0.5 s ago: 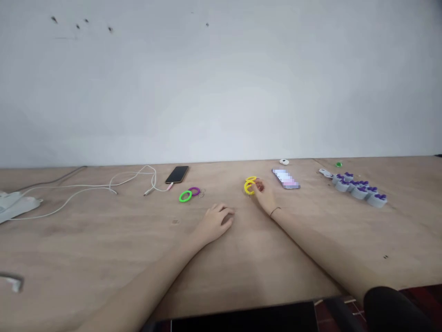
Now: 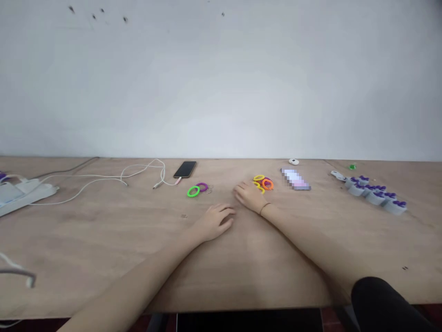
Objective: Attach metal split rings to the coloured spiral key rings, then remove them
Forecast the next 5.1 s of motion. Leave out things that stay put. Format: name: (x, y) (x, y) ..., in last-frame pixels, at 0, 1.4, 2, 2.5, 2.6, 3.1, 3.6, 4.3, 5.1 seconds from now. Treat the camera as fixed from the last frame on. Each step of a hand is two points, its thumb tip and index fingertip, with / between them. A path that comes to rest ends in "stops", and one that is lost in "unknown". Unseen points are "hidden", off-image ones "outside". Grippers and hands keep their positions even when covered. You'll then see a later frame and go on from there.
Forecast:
green spiral key ring: (193, 191) (193, 191) (193, 191) (193, 191) (193, 191) (193, 191) (193, 191) (193, 191) (218, 202)
left hand: (233, 220)/(239, 215) (228, 207)/(230, 207) (226, 207)/(228, 206) (231, 205)/(233, 201) (234, 205)/(236, 202) (234, 205)/(236, 202) (228, 206)/(232, 203) (234, 205)/(234, 202) (197, 186)/(196, 180)
right hand: (237, 192)/(236, 192) (234, 211)/(232, 211) (232, 212)/(229, 211) (234, 209)/(232, 209) (234, 209)/(232, 210) (235, 209)/(234, 210) (232, 211)/(230, 210) (234, 209)/(234, 211) (202, 206)/(196, 197)

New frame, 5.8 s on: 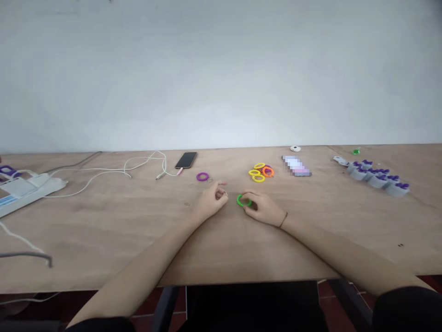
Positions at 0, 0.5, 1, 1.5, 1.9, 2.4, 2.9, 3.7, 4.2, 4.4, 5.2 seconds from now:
green spiral key ring: (243, 200) (244, 201) (242, 200) (241, 203) (242, 204) (244, 201) (239, 208) (242, 205) (244, 205) (244, 205) (236, 213)
small metal split ring: (225, 192) (229, 198) (233, 201) (233, 203) (234, 203) (236, 200) stops
left hand: (225, 197)/(226, 186) (228, 203)/(233, 190) (230, 207)/(236, 192) (233, 207)/(237, 192) (233, 207)/(236, 203) (235, 203)/(238, 203) (231, 196)/(235, 195) (232, 198)/(232, 204) (233, 201)/(237, 200) (233, 201)/(233, 203) (231, 199)/(229, 203)

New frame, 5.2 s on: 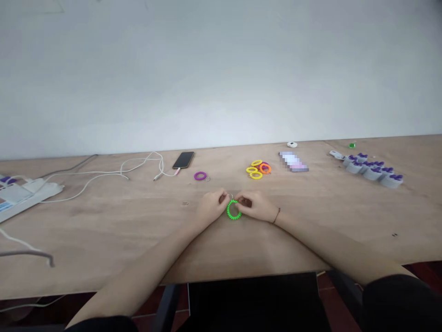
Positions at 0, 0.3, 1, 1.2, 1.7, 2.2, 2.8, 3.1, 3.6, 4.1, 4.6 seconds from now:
green spiral key ring: (234, 210) (236, 210) (240, 195) (247, 185) (264, 169) (267, 174) stops
small metal split ring: (232, 197) (235, 197) (239, 205) (246, 194) hidden hidden hidden hidden hidden hidden hidden
small metal split ring: (209, 178) (209, 178) (209, 178) (209, 178) (209, 178) (220, 182) (233, 187) (242, 190) stops
left hand: (229, 197)/(227, 202) (233, 197)/(235, 198) (230, 199)/(234, 198) (230, 198)/(232, 197) (232, 202)/(235, 203) (211, 184)/(214, 181) (212, 184)/(212, 185) (241, 191)/(244, 191) (244, 188)/(248, 187) (242, 190)/(243, 187) (241, 192)/(243, 190)
right hand: (239, 206)/(235, 204) (239, 203)/(235, 202) (244, 190)/(242, 189) (251, 180)/(251, 178) (268, 167)/(270, 166) (249, 183)/(245, 183) (248, 189)/(244, 190) (248, 195)/(244, 194) (247, 195)/(246, 197) (245, 192)/(245, 193) (246, 196)/(243, 196)

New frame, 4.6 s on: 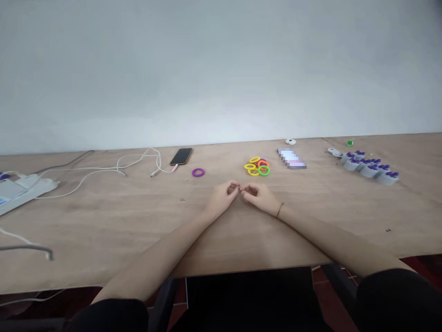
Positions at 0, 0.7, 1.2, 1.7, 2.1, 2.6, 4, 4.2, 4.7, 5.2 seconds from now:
purple spiral key ring: (198, 172) (198, 172) (198, 172) (198, 172) (198, 172) (198, 172) (198, 172) (198, 172) (198, 172) (217, 180)
small metal split ring: (240, 189) (240, 190) (241, 191) (241, 191) hidden hidden hidden hidden (226, 180) (228, 184)
left hand: (238, 189)/(241, 187) (238, 190)/(241, 188) (238, 190)/(240, 188) (238, 191)/(239, 191) (244, 191)/(243, 189) (244, 189)/(240, 189) (243, 190)/(239, 190) (243, 189)/(239, 189) (224, 182)/(223, 177) (209, 178)/(211, 171)
right hand: (243, 193)/(240, 193) (243, 194)/(241, 195) (244, 194)/(241, 193) (244, 196)/(241, 195) (244, 195)/(242, 195) (245, 193)/(244, 193) (245, 193)/(245, 194) (245, 191)/(244, 194) (230, 188)/(229, 185) (200, 186)/(196, 179)

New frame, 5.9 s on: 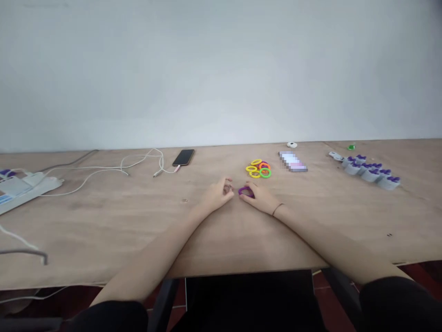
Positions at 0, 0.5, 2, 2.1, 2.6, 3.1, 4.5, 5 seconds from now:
small metal split ring: (233, 190) (236, 192) (239, 192) (239, 192) (239, 190) (241, 193) (240, 192) (243, 191)
left hand: (230, 193)/(233, 182) (233, 196)/(236, 184) (237, 194)/(240, 193) (237, 193)/(240, 193) (235, 190)/(238, 189) (239, 195)/(240, 196) (238, 193)/(238, 198) (240, 194)/(241, 194)

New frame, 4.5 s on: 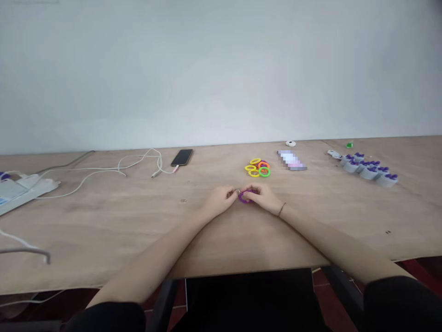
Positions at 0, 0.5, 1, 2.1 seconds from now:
left hand: (237, 193)/(238, 197) (239, 193)/(241, 194) (236, 188)/(239, 186) (242, 193)/(244, 187)

